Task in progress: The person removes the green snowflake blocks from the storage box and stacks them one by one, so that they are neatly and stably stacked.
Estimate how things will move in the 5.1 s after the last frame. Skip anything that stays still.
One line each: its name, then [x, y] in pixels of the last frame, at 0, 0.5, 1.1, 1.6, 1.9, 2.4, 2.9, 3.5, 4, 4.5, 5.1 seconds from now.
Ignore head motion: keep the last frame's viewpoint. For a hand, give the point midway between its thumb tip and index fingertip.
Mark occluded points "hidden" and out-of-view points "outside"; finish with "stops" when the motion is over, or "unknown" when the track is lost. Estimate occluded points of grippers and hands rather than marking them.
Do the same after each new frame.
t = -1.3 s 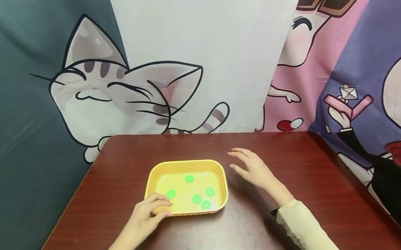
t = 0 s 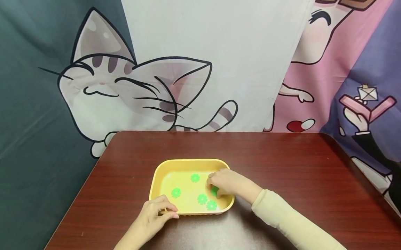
green snowflake block: [215, 191] [214, 190] [214, 191] [212, 186] [210, 183] [223, 179] [248, 177] [246, 188] stops
right hand: [215, 195] [213, 195] [216, 192] [213, 191] [207, 184] [220, 181] [245, 180] [243, 190] [241, 191] [241, 187] [224, 168]

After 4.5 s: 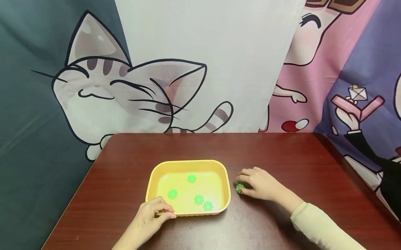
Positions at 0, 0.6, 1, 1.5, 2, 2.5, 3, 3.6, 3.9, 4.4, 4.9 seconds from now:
green snowflake block: [199, 200] [199, 200] [199, 200] [199, 200] [197, 199] [196, 199] [196, 199] [196, 202] [195, 200] [208, 182] [234, 175]
right hand: [238, 187] [220, 169] [203, 181] [196, 202] [196, 202] [194, 202] [195, 204] [194, 206] [193, 204] [207, 185] [233, 180]

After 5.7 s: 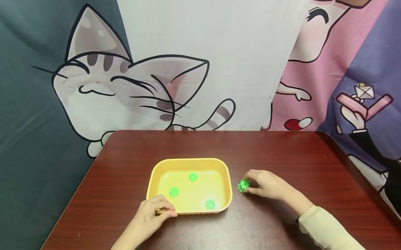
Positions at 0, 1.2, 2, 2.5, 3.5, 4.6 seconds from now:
right hand: [244, 188] [241, 189] [241, 190] [241, 189] [202, 159] [171, 195]

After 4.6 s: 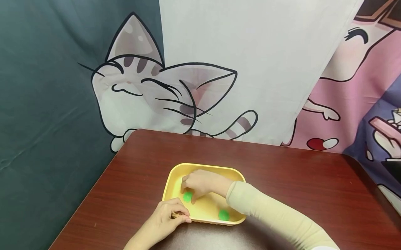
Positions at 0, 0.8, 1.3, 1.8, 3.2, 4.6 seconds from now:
green snowflake block: [188, 197] [184, 196] [185, 198] [190, 189] [263, 180] [260, 202]
right hand: [186, 199] [181, 199] [185, 202] [191, 194] [260, 184] [259, 204]

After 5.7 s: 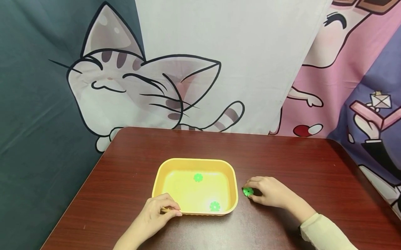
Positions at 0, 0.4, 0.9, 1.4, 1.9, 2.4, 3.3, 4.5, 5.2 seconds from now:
right hand: [247, 193] [247, 193] [247, 185] [238, 171] [212, 166] [197, 179] [195, 183] [198, 185] [198, 183]

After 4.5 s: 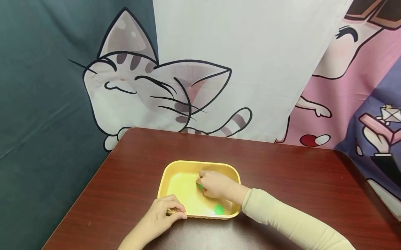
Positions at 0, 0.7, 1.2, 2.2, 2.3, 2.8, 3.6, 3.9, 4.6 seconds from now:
green snowflake block: [200, 186] [207, 184] [226, 178] [257, 191] [257, 193] [255, 195] stops
right hand: [203, 188] [204, 186] [224, 182] [256, 196] [256, 196] [253, 198] stops

